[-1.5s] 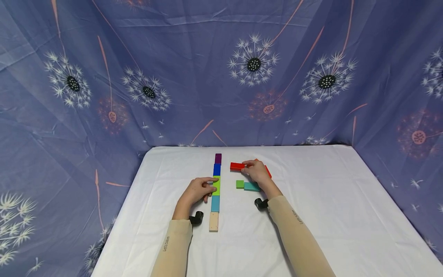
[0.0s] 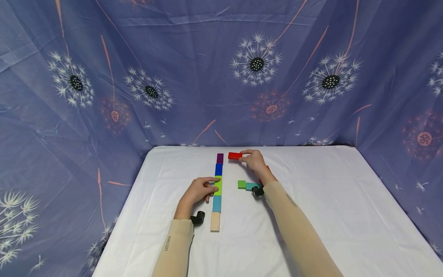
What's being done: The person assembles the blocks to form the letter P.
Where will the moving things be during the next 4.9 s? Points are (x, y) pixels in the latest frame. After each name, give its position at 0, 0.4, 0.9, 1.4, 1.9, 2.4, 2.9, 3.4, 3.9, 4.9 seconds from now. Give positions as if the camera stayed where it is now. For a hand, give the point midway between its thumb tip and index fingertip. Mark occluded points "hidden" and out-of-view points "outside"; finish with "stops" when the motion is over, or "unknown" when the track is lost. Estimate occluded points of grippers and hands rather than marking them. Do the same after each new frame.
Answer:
right hand: (240, 156) (237, 155) (235, 156) (235, 157) (235, 157) (234, 156) (240, 149) (252, 146) (260, 148) (262, 161)

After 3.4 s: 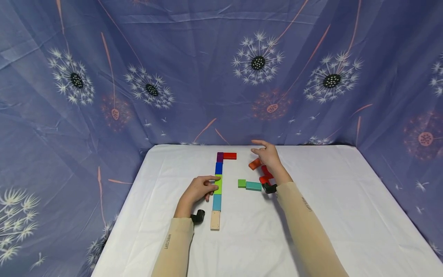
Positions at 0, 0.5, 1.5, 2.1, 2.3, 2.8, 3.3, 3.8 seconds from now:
right hand: (252, 145) (261, 147) (262, 160) (260, 163) (260, 164) (261, 164) (260, 161) (257, 157)

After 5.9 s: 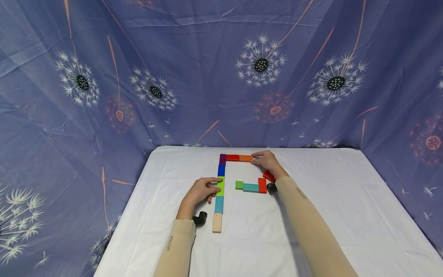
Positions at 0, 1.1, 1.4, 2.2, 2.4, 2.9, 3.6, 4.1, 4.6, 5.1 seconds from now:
small green cube: (239, 185) (239, 185) (239, 185) (239, 185) (239, 185) (239, 185) (239, 187) (237, 187) (235, 179) (232, 174)
right hand: (252, 159) (254, 151) (253, 154) (242, 177) (240, 181) (240, 187) (242, 188) (240, 188) (238, 179) (235, 174)

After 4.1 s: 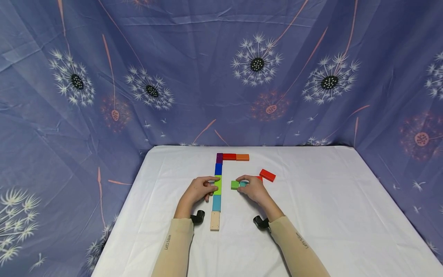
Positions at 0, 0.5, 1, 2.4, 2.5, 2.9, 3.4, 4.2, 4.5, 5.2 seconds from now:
small green cube: (235, 185) (233, 177) (229, 172) (226, 175) stops
right hand: (237, 186) (235, 178) (232, 172) (227, 175) (227, 175) (227, 176) (229, 169) (255, 166) (271, 169) (272, 174)

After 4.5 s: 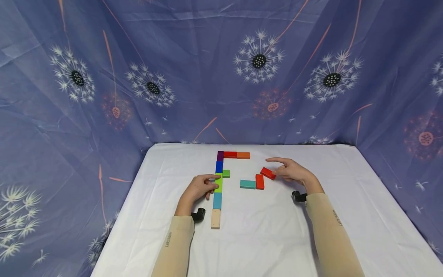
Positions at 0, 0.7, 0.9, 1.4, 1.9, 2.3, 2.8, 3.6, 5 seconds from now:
red rectangular block: (268, 173) (268, 173) (268, 173) (267, 174) (267, 174) (266, 176) (266, 173) (264, 164) (254, 161)
right hand: (272, 168) (274, 173) (272, 173) (269, 174) (269, 174) (269, 175) (270, 173) (267, 166) (257, 162)

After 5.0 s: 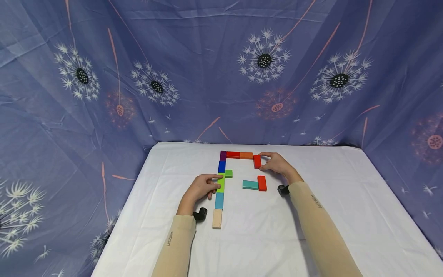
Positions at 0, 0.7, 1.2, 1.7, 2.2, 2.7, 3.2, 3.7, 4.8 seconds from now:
teal rectangular block: (251, 185) (251, 185) (251, 185) (251, 185) (251, 185) (251, 185) (250, 185) (250, 186) (244, 172)
right hand: (260, 162) (259, 163) (260, 162) (264, 162) (262, 171) (257, 179) (256, 187) (257, 187) (249, 173)

